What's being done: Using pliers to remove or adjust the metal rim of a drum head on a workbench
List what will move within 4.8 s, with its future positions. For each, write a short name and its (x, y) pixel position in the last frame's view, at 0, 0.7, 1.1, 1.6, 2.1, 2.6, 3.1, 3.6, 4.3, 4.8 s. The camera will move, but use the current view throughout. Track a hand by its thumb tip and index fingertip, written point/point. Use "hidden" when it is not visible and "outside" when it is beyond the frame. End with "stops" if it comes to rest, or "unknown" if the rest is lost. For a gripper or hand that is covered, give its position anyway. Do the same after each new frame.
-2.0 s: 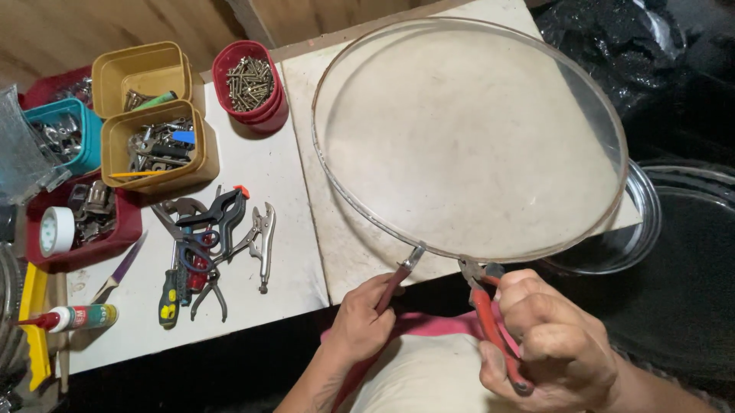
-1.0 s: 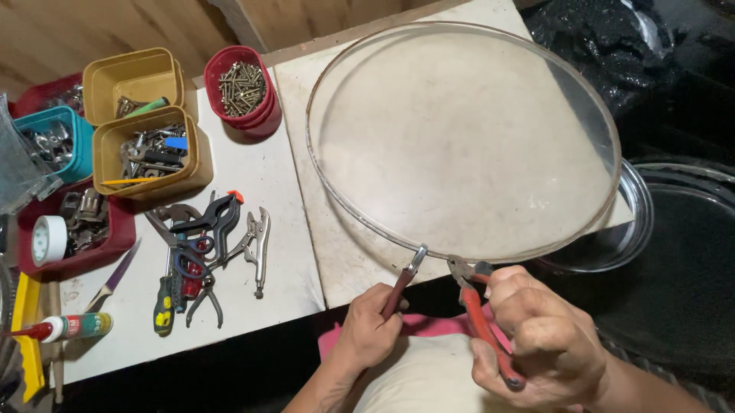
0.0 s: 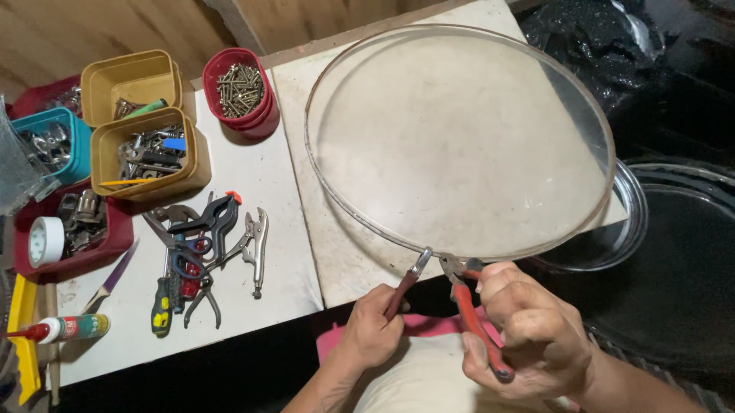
clear drum head with metal rim: (461, 142) (462, 142) (472, 145) (479, 145) (478, 145) (476, 145) (472, 143) stops
maroon-handled cutting pliers: (409, 281) (415, 282) (363, 274) (371, 272) (376, 273) (378, 276) (383, 277) (388, 277) (397, 282) (406, 285)
red and black handled pliers: (466, 296) (463, 294) (464, 298) (467, 295) (471, 294) (465, 295) (452, 292) (446, 290) stops
left hand: (392, 319)/(403, 312) (401, 319)/(410, 314) (354, 316)/(369, 300) (359, 309)/(354, 311) (359, 314)/(375, 305) (360, 317)/(376, 308) (364, 317)/(379, 311) (370, 318)/(378, 316) (381, 322)/(394, 316) (389, 325)/(402, 318)
right hand: (466, 333)/(508, 339) (461, 328)/(507, 337) (457, 341)/(495, 351) (455, 337)/(487, 351) (460, 334)/(497, 349) (456, 335)/(492, 349) (438, 343)/(467, 358) (431, 342)/(462, 354) stops

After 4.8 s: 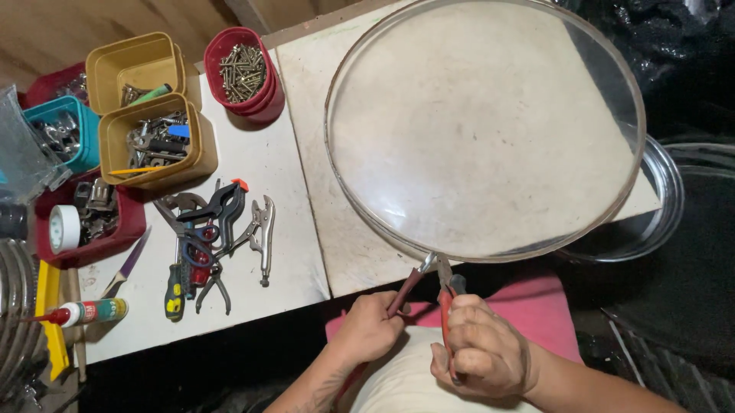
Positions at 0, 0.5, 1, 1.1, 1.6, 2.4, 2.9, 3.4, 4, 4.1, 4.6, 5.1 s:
clear drum head with metal rim: (485, 128) (485, 131) (488, 142) (489, 141) (493, 142) (488, 124) (485, 122) (475, 129) stops
maroon-handled cutting pliers: (411, 281) (404, 282) (411, 286) (412, 285) (403, 281) (400, 267) (335, 261) (319, 230) stops
red and black handled pliers: (449, 294) (464, 303) (490, 319) (495, 320) (495, 320) (479, 296) (441, 285) (398, 286) (412, 265) (398, 261) (381, 235) (379, 233)
left hand: (394, 320)/(409, 313) (389, 321)/(404, 311) (400, 320)/(405, 320) (400, 320)/(414, 312) (400, 314)/(414, 289) (395, 305)/(404, 294) (333, 293)/(330, 295) (380, 281)/(366, 301) (394, 283)/(417, 259) (390, 284)/(406, 259) (387, 253)/(389, 236) (389, 247)/(388, 230)
right hand: (432, 349)/(466, 365) (451, 362)/(488, 379) (494, 383)/(570, 412) (506, 377)/(573, 412) (509, 381)/(574, 408) (471, 349)/(513, 353) (413, 351)/(415, 346) (373, 365)/(359, 361) (405, 375)/(384, 353) (427, 350)/(419, 328) (523, 277)/(526, 279) (546, 258)/(547, 257)

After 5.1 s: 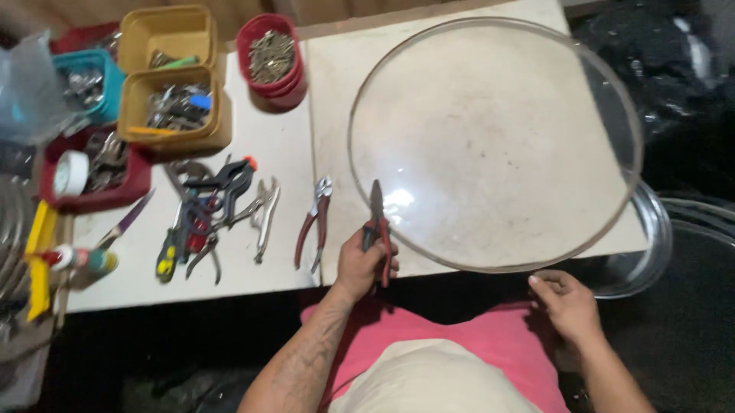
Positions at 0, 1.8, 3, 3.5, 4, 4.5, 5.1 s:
clear drum head with metal rim: (495, 145) (495, 145) (486, 145) (485, 141) (475, 134) stops
red and black handled pliers: (378, 228) (374, 229) (382, 283) (392, 302) (412, 299) (423, 296) (431, 298)
left hand: (385, 244)/(387, 227) (385, 242)/(386, 228) (379, 315)/(386, 304) (394, 338)/(403, 328) (404, 339)/(419, 319) (414, 328)/(431, 315) (427, 323)/(435, 316)
right hand: (533, 280)/(534, 280) (572, 270)/(576, 250) (523, 257)/(520, 260) (470, 257)/(468, 259) (451, 252)/(453, 257) (458, 255)/(451, 260) (456, 254)/(446, 257)

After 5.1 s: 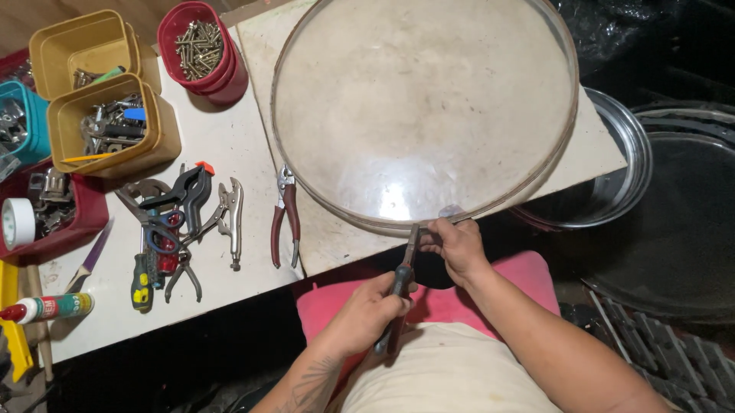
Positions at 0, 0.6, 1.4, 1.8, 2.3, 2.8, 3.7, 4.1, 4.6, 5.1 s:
clear drum head with metal rim: (425, 92) (435, 93) (425, 94) (416, 90) (405, 74) (350, 2) (390, 26) (389, 31) (399, 36) (405, 35)
maroon-handled cutting pliers: (286, 210) (286, 210) (286, 210) (286, 210) (288, 207) (351, 255) (350, 231) (350, 230) stops
red and black handled pliers: (405, 275) (405, 271) (410, 269) (413, 261) (413, 250) (436, 230) (436, 219) (430, 232) (412, 235) (406, 229)
left hand: (404, 303)/(415, 293) (405, 294)/(410, 293) (411, 271)/(408, 278) (373, 249)/(361, 265) (292, 234)/(280, 228) (343, 287)/(354, 255) (342, 259)/(352, 253) (339, 258)/(357, 242) (334, 256)/(353, 235) (336, 259)/(354, 230)
right hand: (429, 223)/(420, 228) (431, 226)/(428, 232) (389, 351)/(379, 305) (391, 319)/(390, 310) (393, 305)/(401, 309) (409, 320)/(439, 311) (431, 301)/(443, 311) (416, 306)/(429, 311) (373, 320)/(393, 310) (354, 318)/(387, 313)

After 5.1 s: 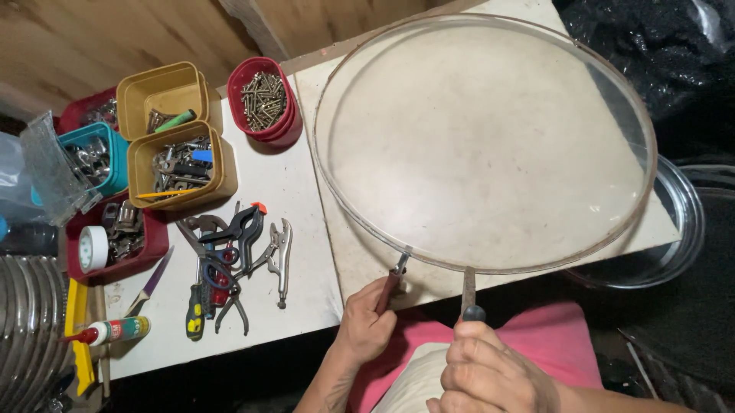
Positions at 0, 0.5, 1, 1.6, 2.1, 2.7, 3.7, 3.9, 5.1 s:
clear drum head with metal rim: (485, 143) (488, 144) (489, 144) (488, 145) (492, 146) (495, 144) (510, 143) (514, 143) (528, 141)
maroon-handled cutting pliers: (393, 281) (396, 282) (402, 284) (408, 286) (412, 290) (416, 291) (430, 291) (422, 291) (385, 268)
red and black handled pliers: (471, 314) (467, 313) (464, 313) (462, 316) (457, 316) (456, 313) (459, 306) (460, 305) (474, 304)
left hand: (385, 314)/(403, 286) (389, 316)/(404, 293) (393, 317)/(402, 313) (396, 317)/(410, 309) (398, 320)/(416, 294) (403, 319)/(420, 293) (426, 320)/(410, 332) (408, 332)/(423, 327) (369, 307)/(369, 309)
right hand: (422, 402)/(452, 398) (416, 396)/(447, 396) (411, 396)/(437, 395) (415, 397)/(424, 398) (420, 395)/(418, 396) (420, 390)/(419, 392) (417, 374)/(421, 384) (416, 375)/(429, 381) (437, 376)/(440, 370)

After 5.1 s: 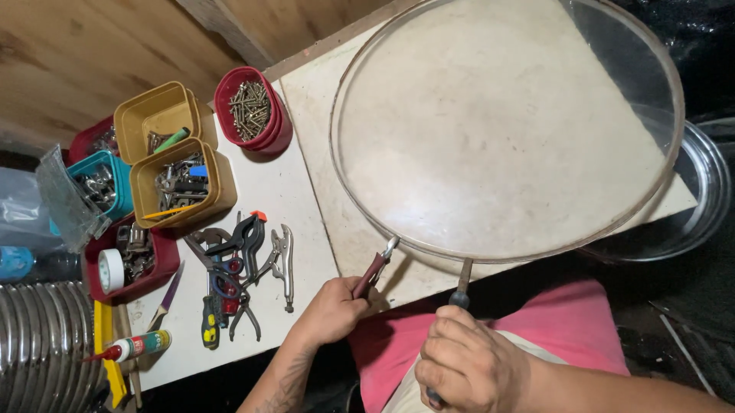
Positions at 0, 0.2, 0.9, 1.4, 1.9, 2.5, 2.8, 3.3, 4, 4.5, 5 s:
clear drum head with metal rim: (508, 123) (506, 122) (506, 123) (505, 122) (502, 122) (500, 124) (499, 124) (501, 124) (497, 122) (491, 115) (508, 124)
maroon-handled cutting pliers: (376, 268) (375, 268) (384, 271) (389, 274) (393, 275) (399, 280) (401, 275) (413, 279) (425, 280) (423, 269) (432, 276)
red and black handled pliers: (458, 301) (456, 298) (455, 296) (450, 296) (445, 296) (442, 298) (442, 297) (446, 297) (458, 313) (578, 302) (588, 304)
left hand: (367, 307)/(367, 309) (368, 305)/(361, 307) (369, 311)/(365, 312) (373, 313)/(375, 314) (375, 314)/(390, 310) (383, 318)/(392, 318) (390, 310)/(381, 314) (398, 316)/(399, 320) (411, 319)/(410, 322) (418, 306)/(430, 297) (429, 299)/(439, 291)
right hand: (421, 378)/(428, 370) (419, 378)/(424, 369) (420, 371)/(425, 367) (417, 376)/(419, 365) (412, 375)/(410, 363) (407, 376)/(404, 364) (406, 370)/(403, 361) (407, 365)/(406, 361) (420, 395)/(420, 384) (546, 288)/(544, 237) (566, 282)/(561, 230)

